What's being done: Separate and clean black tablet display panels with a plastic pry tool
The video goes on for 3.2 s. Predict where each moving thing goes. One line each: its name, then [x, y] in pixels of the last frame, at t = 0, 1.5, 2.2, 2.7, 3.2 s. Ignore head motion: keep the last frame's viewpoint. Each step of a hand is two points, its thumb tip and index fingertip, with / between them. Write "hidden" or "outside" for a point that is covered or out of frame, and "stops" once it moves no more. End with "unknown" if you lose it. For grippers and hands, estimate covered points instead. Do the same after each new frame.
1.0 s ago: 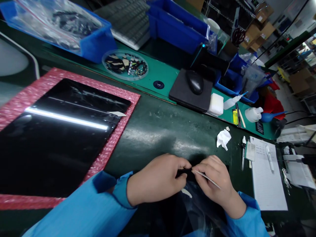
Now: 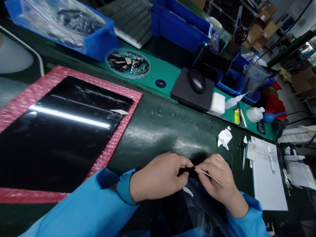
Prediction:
black tablet display panel: [192, 206] [192, 205] [195, 202] [198, 200] [200, 199]
thin flat pry tool: [210, 176] [213, 175] [242, 171] [246, 169] [235, 166]
right hand: [199, 168]/[194, 172] [202, 167]/[196, 171] [218, 159]/[217, 162] [226, 159]/[219, 159] [216, 158]/[215, 159]

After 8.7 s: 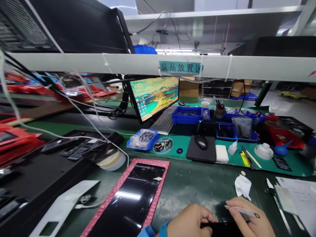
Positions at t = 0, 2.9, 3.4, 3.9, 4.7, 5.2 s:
black tablet display panel: [221, 230] outside outside outside outside outside
thin flat pry tool: [243, 211] [240, 219] [235, 219] [243, 214] outside outside
right hand: [230, 208]/[226, 210] [227, 215]/[224, 219] [224, 213]/[222, 219] [226, 209]/[227, 212] [231, 231]/[226, 234] [233, 231]/[227, 234]

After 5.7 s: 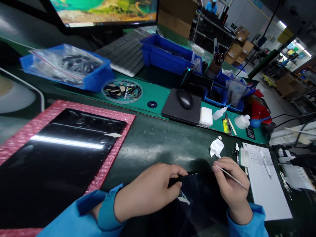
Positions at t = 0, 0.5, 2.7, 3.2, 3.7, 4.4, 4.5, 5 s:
black tablet display panel: [193, 209] [194, 208] [172, 179] [191, 156] [188, 158] [190, 164] stops
thin flat pry tool: [231, 177] [237, 155] [212, 148] hidden hidden hidden hidden hidden
small white tape strip: [184, 200] [184, 200] [184, 200] [184, 200] [184, 200] [227, 155] [229, 156] [237, 148]
left hand: [179, 186]/[190, 179] [179, 183]/[187, 175] [166, 152]/[178, 151] [170, 150]/[184, 139] [182, 164]/[182, 154] [189, 176]/[187, 170] [187, 175]/[184, 170] [184, 169]/[183, 161]
right hand: [213, 165]/[212, 167] [226, 149]/[226, 148] unknown

